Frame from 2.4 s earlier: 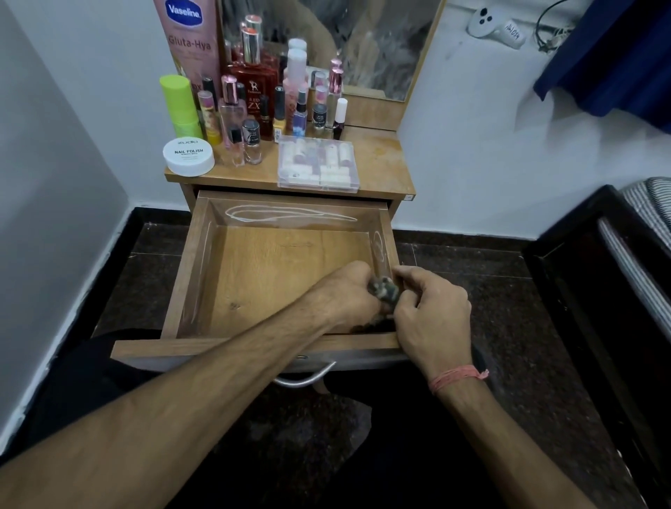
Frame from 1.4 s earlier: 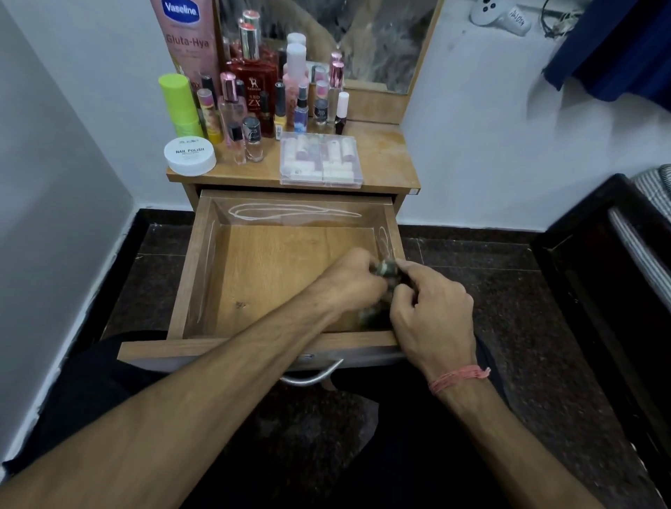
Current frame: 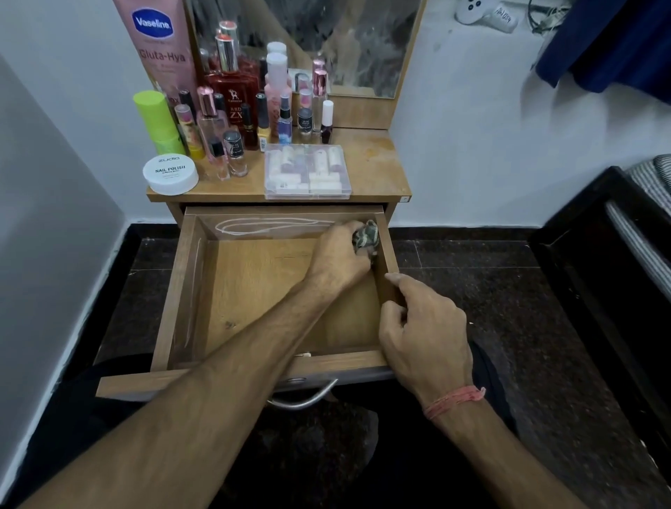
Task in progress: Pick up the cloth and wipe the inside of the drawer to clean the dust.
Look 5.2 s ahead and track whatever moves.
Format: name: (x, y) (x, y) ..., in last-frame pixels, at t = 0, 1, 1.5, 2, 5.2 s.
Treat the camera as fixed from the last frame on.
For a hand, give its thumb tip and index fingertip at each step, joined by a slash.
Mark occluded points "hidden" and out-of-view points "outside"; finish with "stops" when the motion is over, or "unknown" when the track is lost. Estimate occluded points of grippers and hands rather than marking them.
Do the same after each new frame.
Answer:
green and white checked cloth: (366, 238) (375, 322) hidden hidden (322, 306)
left hand: (368, 251)/(368, 235) (384, 333)/(372, 325) unknown
right hand: (396, 301)/(387, 272) (415, 299)/(393, 270) (393, 306)/(382, 285) (376, 312)/(361, 289) (310, 290)/(356, 297)

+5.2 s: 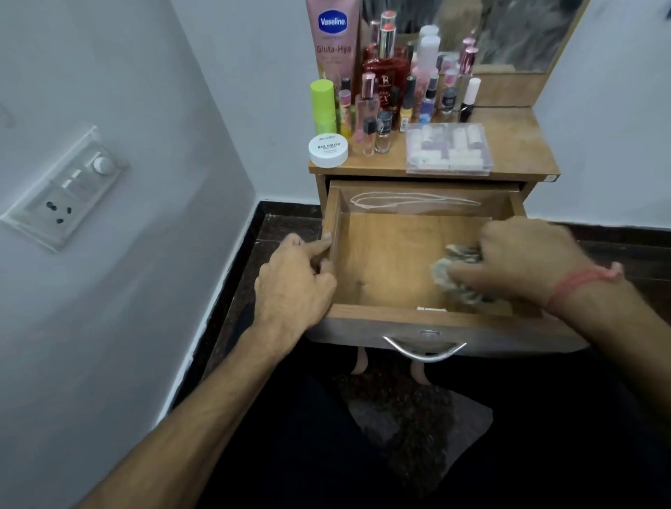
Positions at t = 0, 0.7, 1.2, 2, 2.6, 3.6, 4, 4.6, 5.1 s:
green and white checked cloth: (459, 273) (346, 287) (346, 273) (347, 253) (348, 241) (349, 239) (354, 252) (363, 273) (351, 227)
left hand: (324, 257)/(329, 232) (309, 256)/(320, 235) (305, 254)/(318, 233) (301, 267)/(317, 233) (319, 264)/(320, 230) (320, 268)/(323, 233) (302, 275)/(317, 236) (325, 258)/(324, 234) (356, 249)/(324, 199)
right hand: (449, 257)/(496, 268) (337, 292)/(337, 277) (336, 265)/(336, 253) (339, 259)/(342, 241) (345, 265)/(339, 230) (361, 251)/(346, 212) unknown

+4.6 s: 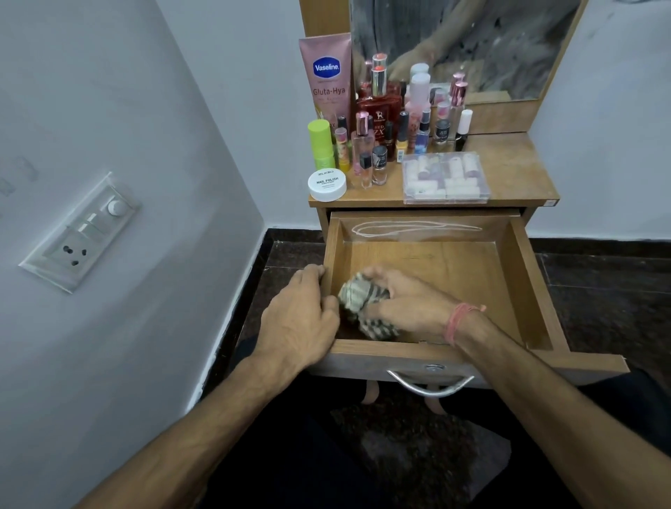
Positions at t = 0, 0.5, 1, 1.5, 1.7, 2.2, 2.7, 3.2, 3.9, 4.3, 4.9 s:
green and white checked cloth: (365, 304) (352, 256) (346, 237) (354, 252) (353, 252) (376, 258) (365, 261) (359, 253) (363, 248) (388, 257) (437, 262)
left hand: (326, 291)/(325, 267) (356, 280)/(324, 232) (353, 283)/(324, 234) (355, 287)/(326, 235) (356, 288)/(326, 236) (353, 289)/(325, 236) (353, 291)/(324, 236) (359, 293)/(327, 235) stops
right hand: (361, 315)/(355, 288) (344, 240)/(349, 245) (350, 213)/(360, 229) (351, 230)/(362, 247) (355, 242)/(364, 259) (381, 240)/(394, 259) (373, 245)/(389, 258) (363, 229)/(381, 253) (370, 222)/(383, 251) (399, 237)/(411, 263) (444, 240)/(463, 254)

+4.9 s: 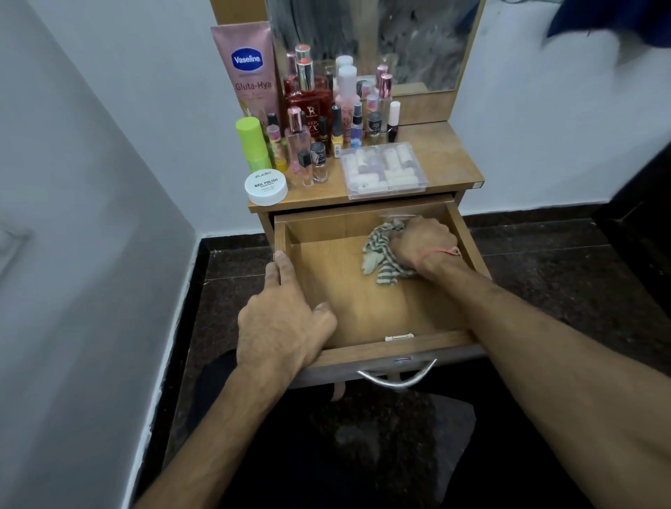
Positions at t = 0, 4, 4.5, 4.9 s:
green and white checked cloth: (385, 252) hidden (329, 324) (294, 247)
left hand: (321, 299)/(277, 244) (320, 300)/(277, 247) (299, 286)/(277, 248) (299, 288)/(281, 254)

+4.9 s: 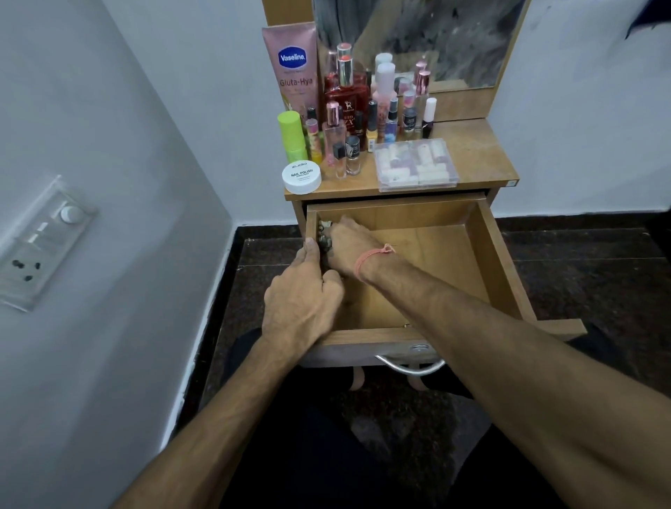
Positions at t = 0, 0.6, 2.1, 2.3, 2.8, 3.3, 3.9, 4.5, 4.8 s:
green and white checked cloth: (325, 235) (452, 255) (393, 268) (391, 269) (391, 271) (376, 273) (385, 270) (390, 274) (405, 292)
left hand: (327, 273)/(312, 241) (333, 278)/(310, 234) (376, 268)/(370, 270) (380, 256)/(376, 265) (370, 261)/(373, 271) (366, 247)/(367, 251) (350, 270)/(353, 245) (335, 242)/(325, 229) (386, 285)/(372, 254)
right hand: (341, 257)/(340, 253) (475, 256)/(484, 255) (410, 258)/(391, 241) (411, 265)/(395, 247) (407, 264)/(426, 248) (393, 281)/(397, 272) (413, 265)/(402, 254) (422, 255)/(450, 225) (413, 276)/(462, 225)

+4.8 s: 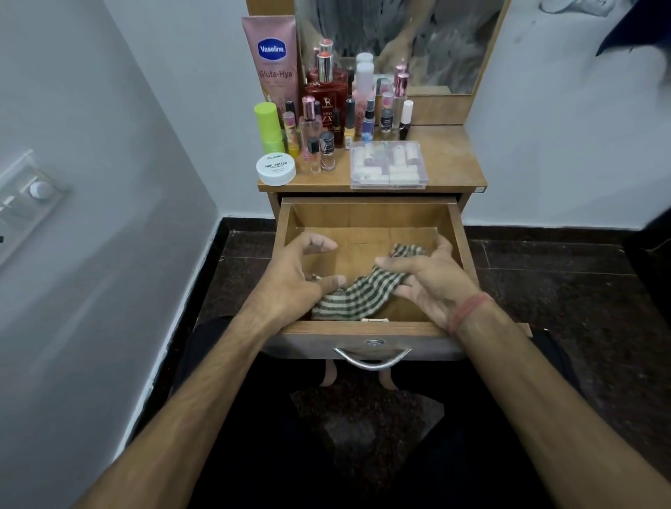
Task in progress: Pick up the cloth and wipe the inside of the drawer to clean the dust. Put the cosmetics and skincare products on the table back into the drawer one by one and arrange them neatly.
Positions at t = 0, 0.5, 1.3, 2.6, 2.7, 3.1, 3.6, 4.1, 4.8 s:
green and white checked cloth: (367, 288) (379, 238) (366, 266) (367, 265) (371, 265) (372, 238) (421, 212) (478, 123) (443, 115)
left hand: (349, 279)/(337, 248) (379, 239)/(386, 237) (343, 253)/(318, 226) (334, 287)/(345, 234) (338, 284)/(352, 242) (349, 234)/(350, 225) (400, 247)/(424, 186) (476, 189)/(476, 128) (462, 135)/(442, 140)
right hand: (375, 273)/(430, 227) (401, 245)/(383, 162) (404, 260)/(408, 216) (405, 291)/(397, 236) (404, 282)/(398, 243) (413, 236)/(407, 235) (430, 207)/(404, 216) (495, 123)/(477, 117) (458, 109)/(474, 113)

